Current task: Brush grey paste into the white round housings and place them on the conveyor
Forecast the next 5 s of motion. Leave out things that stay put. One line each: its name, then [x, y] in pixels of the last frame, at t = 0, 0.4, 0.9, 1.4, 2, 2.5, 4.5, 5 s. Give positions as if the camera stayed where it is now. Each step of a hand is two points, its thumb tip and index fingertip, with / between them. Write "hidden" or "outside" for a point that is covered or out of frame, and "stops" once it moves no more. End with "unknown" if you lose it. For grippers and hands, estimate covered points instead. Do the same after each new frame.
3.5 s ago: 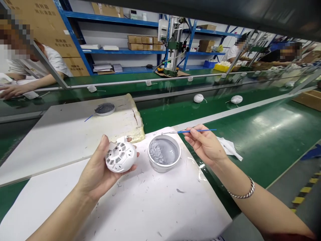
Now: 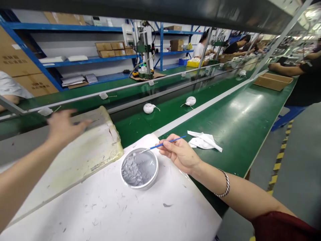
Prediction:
blue-handled paintbrush: [161, 145] [167, 149] [172, 150] [170, 151] [162, 145] [118, 148] [203, 132] [206, 125]
white round housing: [148, 108] [153, 104] [125, 96] [5, 186] [14, 205] hidden hidden hidden
white round housing: [191, 101] [191, 101] [191, 101] [191, 101] [191, 101] [191, 101] [191, 101] [155, 117]
right hand: [163, 143]/[167, 144] [167, 148]/[170, 148] [169, 151]/[174, 149] [163, 153]/[168, 152] [161, 142]/[166, 143] [115, 147]/[126, 143] [195, 131]/[202, 130] [204, 125]/[209, 125]

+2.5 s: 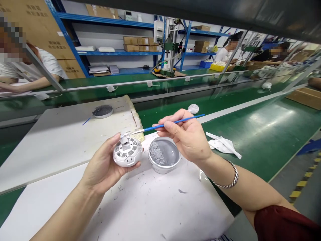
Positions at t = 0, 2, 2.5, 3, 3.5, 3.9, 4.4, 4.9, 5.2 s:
blue-handled paintbrush: [166, 125] [237, 128] [238, 124] [216, 130] [195, 139] [195, 142] [185, 144] [184, 135] [183, 131]
white round housing: [193, 109] [193, 109] [191, 107] [192, 98] [135, 135] [135, 134] [136, 135] [134, 134] [138, 135]
right hand: [165, 122]/[171, 122] [228, 127]/[236, 126] [236, 124]/[241, 125] [211, 130]/[217, 130] [184, 143]/[190, 141] [184, 145]/[189, 142] [174, 149]/[177, 147] [183, 134]/[186, 134] [187, 128]/[188, 130]

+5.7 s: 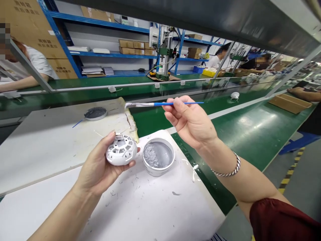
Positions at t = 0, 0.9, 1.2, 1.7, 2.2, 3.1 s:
blue-handled paintbrush: [165, 104] [174, 149] [187, 156] [163, 136] [139, 144] [157, 156]
white round housing: [121, 151] [123, 154] [125, 153] [132, 174] [128, 187] [122, 163]
left hand: [118, 134]/[122, 135] [123, 136]/[130, 141] [123, 136]/[129, 140] [133, 143]/[147, 155] [136, 153]/[146, 162] [130, 162]/[129, 142]
right hand: [174, 100]/[178, 104] [164, 154]/[161, 164] [177, 157]/[169, 167] [155, 142]/[134, 151] [141, 167]/[142, 163] [147, 165]/[131, 158]

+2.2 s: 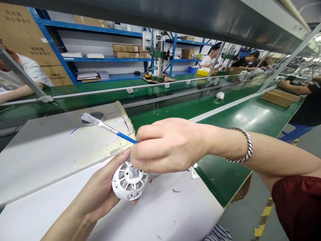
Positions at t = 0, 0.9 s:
blue-handled paintbrush: [138, 143] [155, 153]
white round housing: [130, 180] [122, 159]
left hand: [136, 153]/[145, 160] [131, 160]/[129, 143]
right hand: [141, 164]/[142, 161] [146, 161]/[132, 156]

